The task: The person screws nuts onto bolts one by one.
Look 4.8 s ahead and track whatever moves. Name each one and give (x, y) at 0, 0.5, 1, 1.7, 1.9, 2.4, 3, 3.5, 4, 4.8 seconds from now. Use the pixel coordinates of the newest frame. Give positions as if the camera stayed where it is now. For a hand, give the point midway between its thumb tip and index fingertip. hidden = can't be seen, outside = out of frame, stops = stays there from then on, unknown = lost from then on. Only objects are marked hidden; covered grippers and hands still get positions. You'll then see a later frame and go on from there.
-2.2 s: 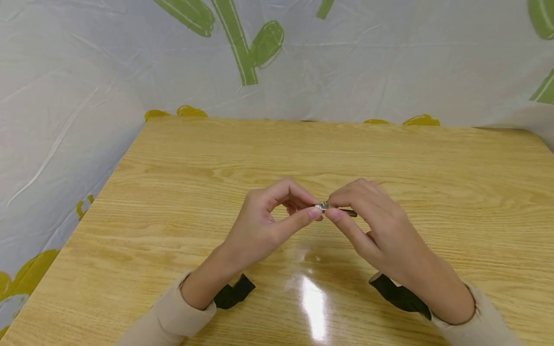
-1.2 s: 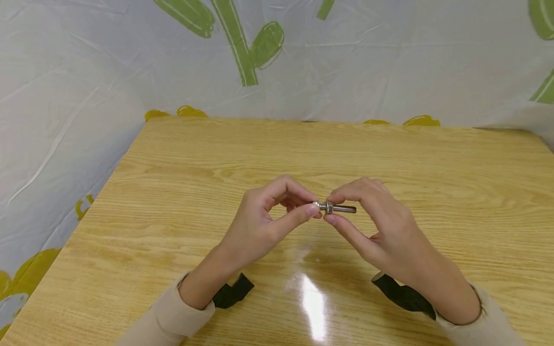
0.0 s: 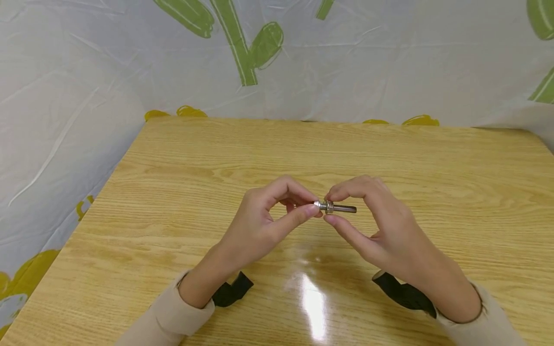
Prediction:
silver hex bolt: (335, 208) (335, 206) (334, 207) (335, 207) (335, 207) (334, 206) (335, 207) (327, 208) (335, 208) (317, 202)

